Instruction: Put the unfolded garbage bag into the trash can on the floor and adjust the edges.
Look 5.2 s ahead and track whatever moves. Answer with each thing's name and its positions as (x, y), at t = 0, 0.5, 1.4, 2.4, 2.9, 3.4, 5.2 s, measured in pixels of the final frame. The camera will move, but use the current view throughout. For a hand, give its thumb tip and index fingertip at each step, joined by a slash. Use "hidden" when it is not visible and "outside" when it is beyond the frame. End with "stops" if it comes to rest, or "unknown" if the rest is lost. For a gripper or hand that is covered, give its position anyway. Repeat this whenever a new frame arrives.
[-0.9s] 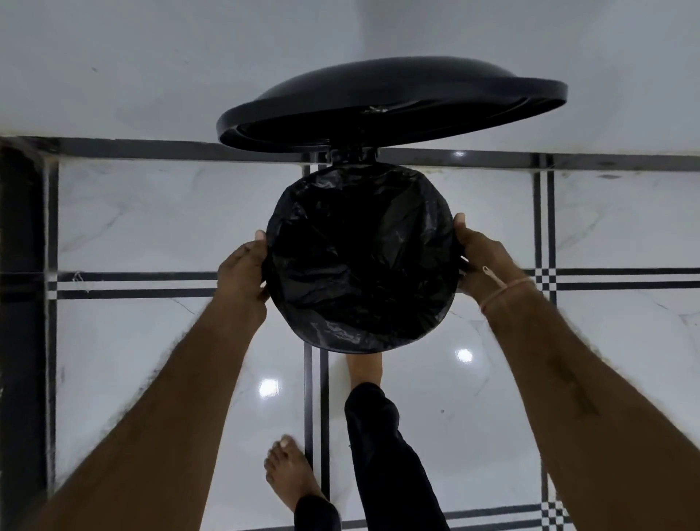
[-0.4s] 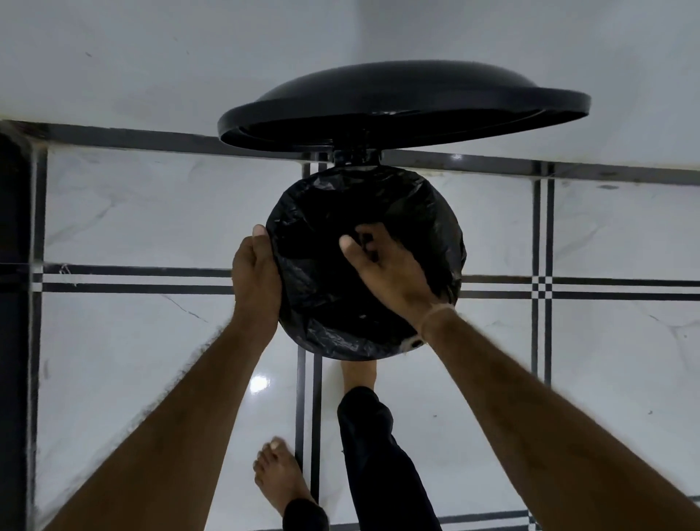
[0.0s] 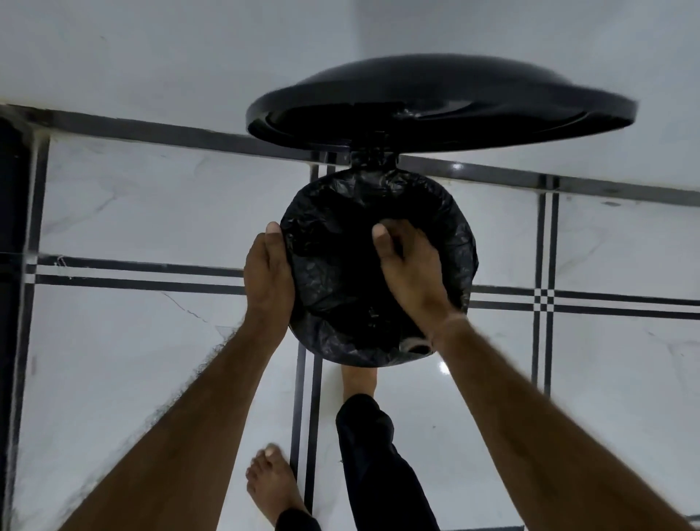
left hand: (272, 224)/(284, 259) (271, 223)/(286, 257) (266, 223)/(290, 251) (309, 335)/(329, 332) (281, 302)/(304, 297) (274, 284)/(293, 289) (304, 171)/(313, 192)
right hand: (374, 229)/(374, 229) (332, 244)/(331, 248) (351, 299)/(369, 321) (424, 339)/(403, 332) (470, 307)/(439, 300) (467, 284)/(439, 282) (432, 178)/(435, 201)

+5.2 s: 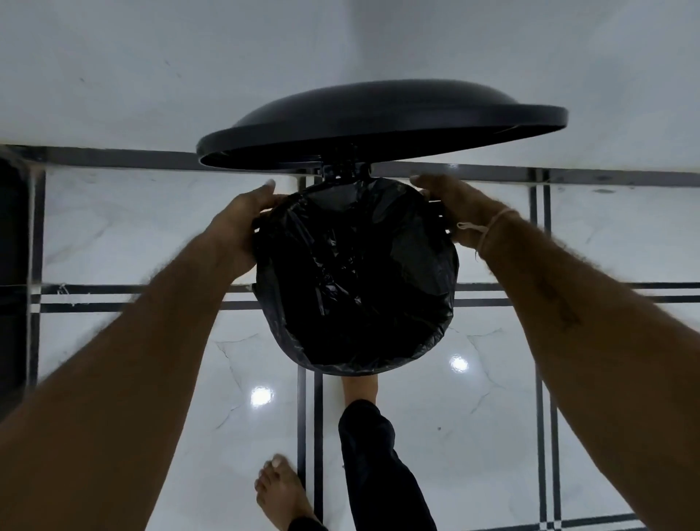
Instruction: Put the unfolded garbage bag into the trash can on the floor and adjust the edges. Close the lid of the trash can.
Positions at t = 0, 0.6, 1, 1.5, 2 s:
black garbage bag: (355, 276) (358, 279) (360, 293) (360, 293) hidden
round black trash can lid: (383, 125) (383, 125) (374, 130) (357, 267) (356, 280)
left hand: (283, 189)/(294, 207) (258, 243)/(273, 256) (169, 123)/(212, 147) (271, 277)/(274, 272) (307, 326)/(256, 283)
right hand: (410, 185)/(415, 206) (451, 209)/(437, 227) (575, 75)/(496, 104) (436, 259)/(443, 236) (407, 305)/(445, 262)

